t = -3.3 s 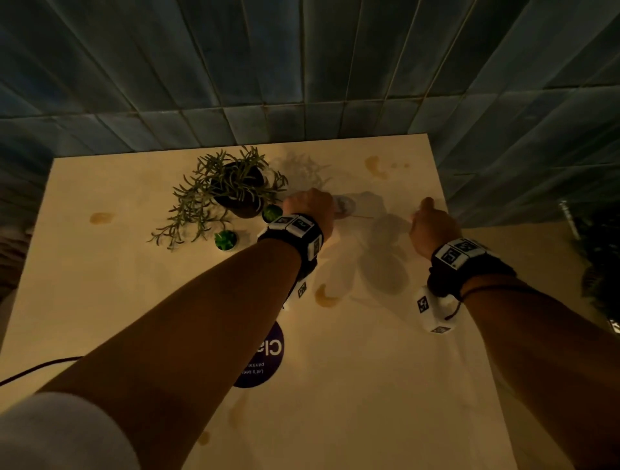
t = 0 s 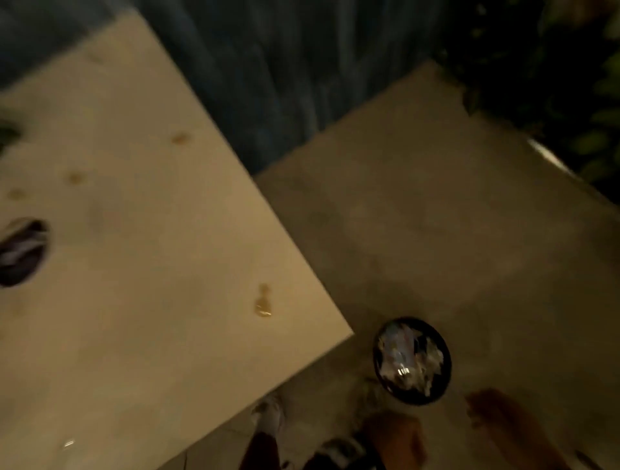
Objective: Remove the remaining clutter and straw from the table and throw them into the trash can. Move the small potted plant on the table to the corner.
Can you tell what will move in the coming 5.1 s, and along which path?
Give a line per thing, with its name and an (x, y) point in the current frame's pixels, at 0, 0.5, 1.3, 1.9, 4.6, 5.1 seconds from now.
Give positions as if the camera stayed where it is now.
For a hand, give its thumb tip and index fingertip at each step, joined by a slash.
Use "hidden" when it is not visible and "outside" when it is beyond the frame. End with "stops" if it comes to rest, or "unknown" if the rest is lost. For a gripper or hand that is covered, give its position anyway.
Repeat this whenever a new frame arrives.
trailing plant in black pot: (8, 134) (8, 134) (8, 134) (8, 134) outside outside

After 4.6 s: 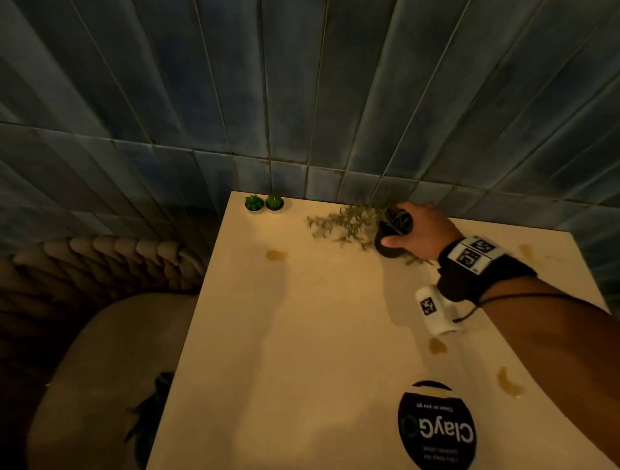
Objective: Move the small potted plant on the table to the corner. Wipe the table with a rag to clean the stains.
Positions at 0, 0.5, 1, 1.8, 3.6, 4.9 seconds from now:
trailing plant in black pot: (390, 233) (347, 213) (352, 223) stops
blue rag: (150, 419) (150, 419) (150, 419) (105, 429) hidden hidden
right hand: (383, 243)/(398, 207) (332, 217)/(360, 189) (289, 454)/(257, 351) (291, 467)/(250, 350) unknown

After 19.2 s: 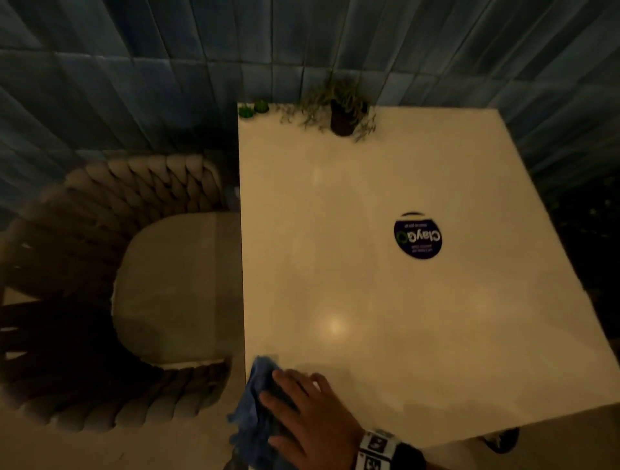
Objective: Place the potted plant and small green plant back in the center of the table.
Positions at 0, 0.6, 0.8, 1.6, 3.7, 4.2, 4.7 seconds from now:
trailing plant in black pot: (345, 114) hidden hidden hidden (445, 190) stops
small green succulent: (246, 112) (246, 112) (246, 112) (246, 112) (246, 112) (249, 110) (312, 170)
small green succulent: (262, 107) (262, 107) (262, 107) (262, 107) (262, 107) (256, 106) (324, 167)

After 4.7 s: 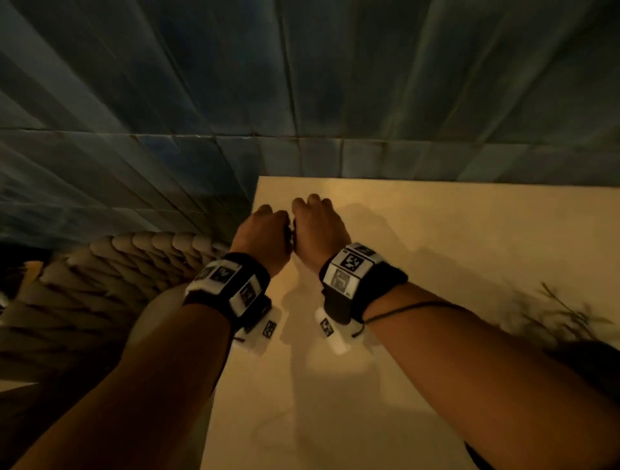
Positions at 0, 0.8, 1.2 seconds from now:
small green succulent: (337, 293) outside outside
small green succulent: (355, 292) outside outside
left hand: (290, 232)/(289, 226) outside outside
right hand: (296, 223)/(296, 211) outside outside

